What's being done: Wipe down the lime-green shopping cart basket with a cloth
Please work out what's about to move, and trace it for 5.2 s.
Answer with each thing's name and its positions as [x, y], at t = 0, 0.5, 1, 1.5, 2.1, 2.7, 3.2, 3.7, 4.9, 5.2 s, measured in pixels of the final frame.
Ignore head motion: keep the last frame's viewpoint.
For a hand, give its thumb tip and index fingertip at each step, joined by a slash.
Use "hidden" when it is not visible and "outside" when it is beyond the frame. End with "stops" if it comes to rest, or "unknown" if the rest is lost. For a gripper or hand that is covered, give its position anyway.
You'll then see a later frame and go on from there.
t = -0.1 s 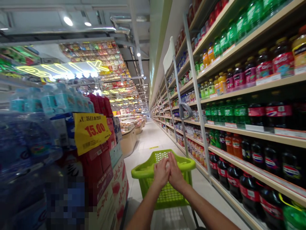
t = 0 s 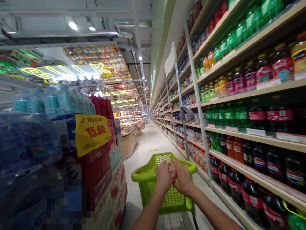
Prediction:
lime-green shopping cart: [166, 184] [169, 186] [169, 187] [168, 188] [169, 192] [170, 190] stops
small grayish-white cloth: [171, 169] [164, 166] [170, 167] [168, 168] [182, 172] [166, 170] [159, 173] [158, 173] [152, 173] [179, 172]
left hand: [173, 169]/[172, 163] [164, 169]/[164, 164] [169, 169]/[172, 167] [167, 170]/[170, 167] [178, 174]/[181, 172] [161, 176]/[165, 170] [154, 178]/[158, 171] [156, 174]/[158, 171] [154, 175]/[158, 168] [177, 176]/[180, 170]
right hand: [175, 178]/[172, 159] [185, 178]/[181, 160] [187, 175]/[183, 157] [186, 168]/[183, 159] [188, 173]/[185, 166] [180, 173]/[178, 170] [184, 176]/[181, 171] [185, 177]/[182, 171] stops

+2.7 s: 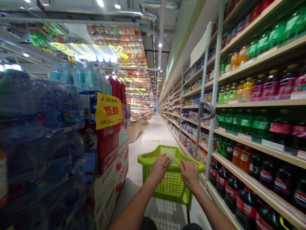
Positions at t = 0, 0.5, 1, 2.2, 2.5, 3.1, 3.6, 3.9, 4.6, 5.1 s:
small grayish-white cloth: [169, 158] [161, 159] [161, 159] [155, 158] [181, 163] [176, 159] [179, 160] [174, 161] [170, 162] [191, 161]
left hand: [163, 162]/[168, 158] [157, 162]/[161, 158] [158, 159]/[161, 158] [157, 160]/[161, 155] [178, 166]/[182, 162] [177, 165]/[181, 162] [175, 163]/[180, 160] [172, 166]/[174, 162] [173, 171]/[173, 156] [160, 173]/[159, 158]
right hand: [181, 164]/[180, 162] [184, 168]/[182, 163] [186, 169]/[184, 163] [187, 170]/[184, 163] [187, 170]/[184, 163] [188, 172]/[185, 163] [187, 172]/[184, 163] [187, 172]/[184, 163] [173, 164]/[171, 155] [195, 168]/[189, 160]

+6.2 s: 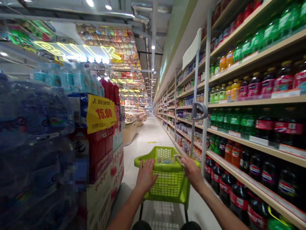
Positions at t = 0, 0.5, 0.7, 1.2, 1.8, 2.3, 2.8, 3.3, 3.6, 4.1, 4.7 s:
small grayish-white cloth: [178, 158] [172, 163] [182, 155] [175, 159] [193, 157] [192, 158] [171, 161] [172, 157] [179, 157] [190, 158] [176, 160]
left hand: [155, 174]/[155, 160] [156, 172]/[155, 160] [156, 172]/[155, 160] [158, 173]/[156, 160] [163, 174]/[163, 160] [153, 172]/[154, 159] [157, 170]/[155, 157] [173, 165]/[175, 166] [163, 163]/[165, 158] [156, 163]/[153, 160] [157, 163]/[154, 159]
right hand: [186, 167]/[181, 161] [179, 162]/[174, 157] [187, 154]/[184, 150] [176, 170]/[173, 158] [196, 159]/[192, 154] [193, 161]/[190, 157] [177, 160]/[171, 155] [171, 161]/[171, 151] [181, 160]/[176, 149] [192, 165]/[184, 155] [183, 166]/[176, 157]

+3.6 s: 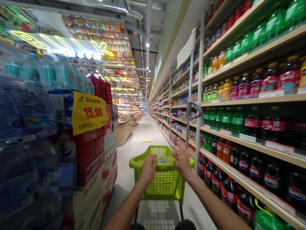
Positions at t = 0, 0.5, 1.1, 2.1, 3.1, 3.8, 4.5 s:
small grayish-white cloth: [174, 157] [184, 157] [171, 159] [163, 159] [156, 160] [171, 157] [156, 159]
left hand: [156, 163]/[159, 158] [149, 163]/[147, 160] [151, 164]/[147, 159] [151, 164]/[148, 160] [152, 164]/[149, 161] [150, 167]/[148, 159] [149, 166]/[144, 162]
right hand: [175, 159]/[170, 149] [186, 163]/[179, 153] [178, 165]/[170, 156] [168, 165]/[162, 155] [164, 164]/[158, 154] [172, 159]/[168, 151] [162, 162]/[158, 153]

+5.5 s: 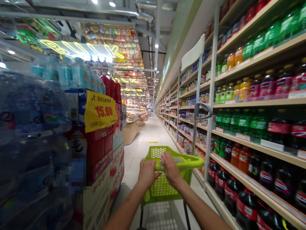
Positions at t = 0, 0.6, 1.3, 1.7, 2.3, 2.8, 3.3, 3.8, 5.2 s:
small grayish-white cloth: [162, 161] [176, 157] [168, 157] [177, 156] [190, 156] [190, 155] [190, 158] [189, 159] hidden
left hand: [160, 171]/[156, 164] [156, 171]/[155, 163] [156, 173]/[154, 164] [154, 172]/[153, 163] [154, 170]/[152, 164] [153, 169]/[151, 164] [151, 168]/[150, 164] [153, 168]/[151, 164] [170, 158]/[169, 150]
right hand: [168, 164]/[163, 155] [177, 159]/[173, 150] [171, 157]/[166, 152] unknown

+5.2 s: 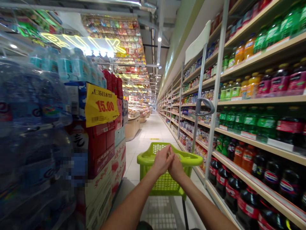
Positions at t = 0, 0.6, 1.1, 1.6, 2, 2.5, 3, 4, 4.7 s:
lime-green shopping cart: [165, 171] [167, 170] [167, 171] [168, 171] [168, 170] [167, 171] [168, 171] [170, 166] [159, 163]
small grayish-white cloth: hidden [161, 155] [153, 154] [160, 151] [169, 157] hidden hidden hidden hidden
left hand: [172, 155]/[171, 147] [158, 157]/[163, 152] [153, 156]/[155, 155] [163, 156]/[163, 149] [167, 161]/[170, 156] [169, 161]/[172, 156] [168, 159]/[172, 156] [168, 155]/[169, 157] [171, 161]/[175, 157]
right hand: [166, 160]/[167, 148] [181, 165]/[179, 156] [183, 166]/[180, 157] [183, 166]/[181, 157] [184, 165]/[181, 157] [184, 166]/[181, 158] [184, 166]/[182, 157] [188, 157]/[187, 151] [188, 161]/[183, 158]

